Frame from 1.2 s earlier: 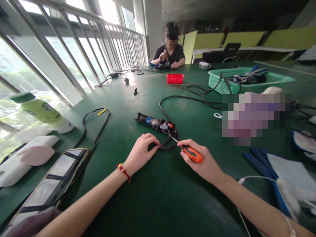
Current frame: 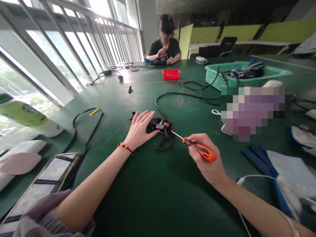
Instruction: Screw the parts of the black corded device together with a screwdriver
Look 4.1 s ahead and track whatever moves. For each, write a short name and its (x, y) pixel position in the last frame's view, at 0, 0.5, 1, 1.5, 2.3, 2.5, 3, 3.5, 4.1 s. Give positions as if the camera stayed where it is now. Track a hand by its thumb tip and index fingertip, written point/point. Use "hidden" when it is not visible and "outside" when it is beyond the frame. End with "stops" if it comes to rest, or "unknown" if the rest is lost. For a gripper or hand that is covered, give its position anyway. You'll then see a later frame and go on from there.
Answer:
orange and black screwdriver: (197, 148) (202, 150) (201, 151) (200, 155) (198, 158) (198, 148) (197, 155) (198, 146) (199, 151)
black corded device: (152, 123) (154, 131) stops
left hand: (159, 130)/(157, 113) (167, 135)/(160, 126) stops
right hand: (189, 148)/(190, 143) (193, 150)/(195, 147) (192, 152)/(194, 148) (191, 155)/(198, 144) (187, 157)/(197, 142) (191, 154)/(204, 141) (187, 153)/(196, 140) (191, 152)/(205, 137) (191, 151)/(197, 141)

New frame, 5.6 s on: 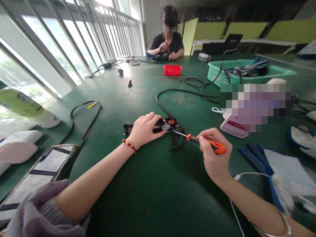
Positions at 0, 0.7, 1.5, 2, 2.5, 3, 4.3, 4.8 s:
orange and black screwdriver: (202, 142) (203, 142) (201, 142) (202, 141) (202, 139) (202, 131) (186, 153) (176, 160)
black corded device: (151, 127) (152, 127) (151, 127) (151, 127) (151, 127) (151, 127) (150, 126) (122, 123)
right hand: (200, 137)/(200, 143) (196, 138)/(207, 127) (195, 139)/(206, 128) (197, 136)/(202, 131) (196, 138)/(204, 128) (195, 139)/(210, 124) (178, 155)/(177, 151) (172, 167)/(167, 164)

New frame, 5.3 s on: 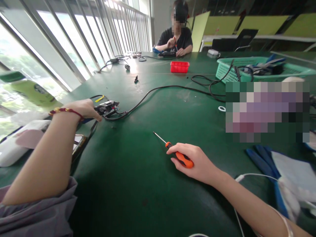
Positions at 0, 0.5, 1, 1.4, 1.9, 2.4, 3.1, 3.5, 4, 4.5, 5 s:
orange and black screwdriver: (178, 154) (194, 132) (190, 134) (190, 133) (200, 130) (192, 132) (188, 134) (188, 134) (188, 135) (188, 135) (200, 130)
black corded device: (98, 111) (115, 103) (164, 118) (163, 117) (163, 117) (163, 117) (158, 118) stops
left hand: (117, 106)/(103, 103) (129, 109)/(122, 103) (161, 113)/(163, 105) (114, 117)/(123, 113) (123, 128)/(122, 130) (132, 130)/(134, 131) (165, 119)/(166, 119) (166, 120)/(167, 121) (164, 122)/(168, 118) (163, 120)/(166, 116) (172, 123)/(176, 121)
right hand: (174, 161)/(168, 157) (188, 137)/(188, 130) (185, 139)/(184, 129) (185, 139)/(183, 129) (192, 135)/(193, 124) (186, 136)/(187, 128) (183, 139)/(181, 129) (183, 139)/(181, 130) (183, 141)/(181, 130) (183, 140)/(181, 130) (194, 133)/(192, 123)

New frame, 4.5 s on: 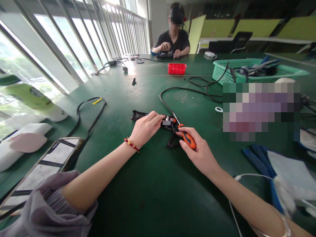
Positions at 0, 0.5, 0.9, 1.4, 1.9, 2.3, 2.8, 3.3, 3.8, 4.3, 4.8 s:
orange and black screwdriver: (186, 136) (197, 131) (198, 130) (201, 134) (200, 133) (201, 136) (198, 141) (199, 141) (198, 139) (196, 145) (197, 142)
left hand: (160, 121)/(163, 117) (169, 124)/(173, 122) (171, 125)/(175, 123) (171, 124)/(173, 123) (171, 124)/(173, 124) (167, 126)/(168, 116) (166, 128)/(159, 118) (166, 128)/(158, 119) unknown
right hand: (181, 141)/(179, 131) (191, 133)/(189, 124) (192, 135)/(192, 123) (195, 136)/(200, 128) (195, 137)/(197, 128) (196, 137)/(197, 132) (192, 142)/(195, 139) (193, 141)/(196, 138) (192, 143)/(200, 132) (188, 143)/(197, 132) (190, 143)/(202, 129)

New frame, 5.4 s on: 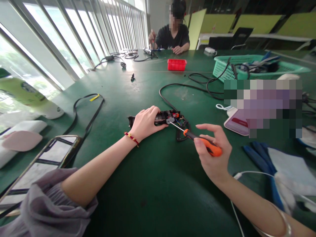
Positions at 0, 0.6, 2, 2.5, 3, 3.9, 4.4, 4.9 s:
orange and black screwdriver: (199, 141) (199, 142) (205, 139) (206, 139) (206, 137) (208, 130) (204, 139) (203, 137)
right hand: (192, 139)/(200, 128) (192, 139)/(205, 125) (203, 135)/(200, 137) (204, 133)/(200, 137) (202, 133)/(202, 133) (197, 135)/(209, 125) (197, 134)/(203, 128) (195, 138)/(198, 135)

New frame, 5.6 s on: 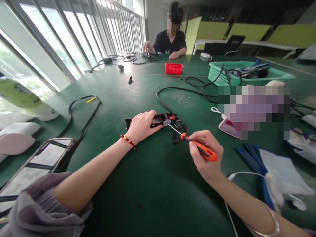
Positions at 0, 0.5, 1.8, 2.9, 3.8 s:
orange and black screwdriver: (197, 145) (195, 136) (170, 162) (193, 133) (187, 134)
black corded device: (152, 121) (152, 121) hidden (160, 126) (159, 119)
right hand: (189, 143)/(190, 142) (187, 143)/(192, 132) (168, 169)/(161, 164) (186, 139)/(186, 127) (182, 141)/(180, 129)

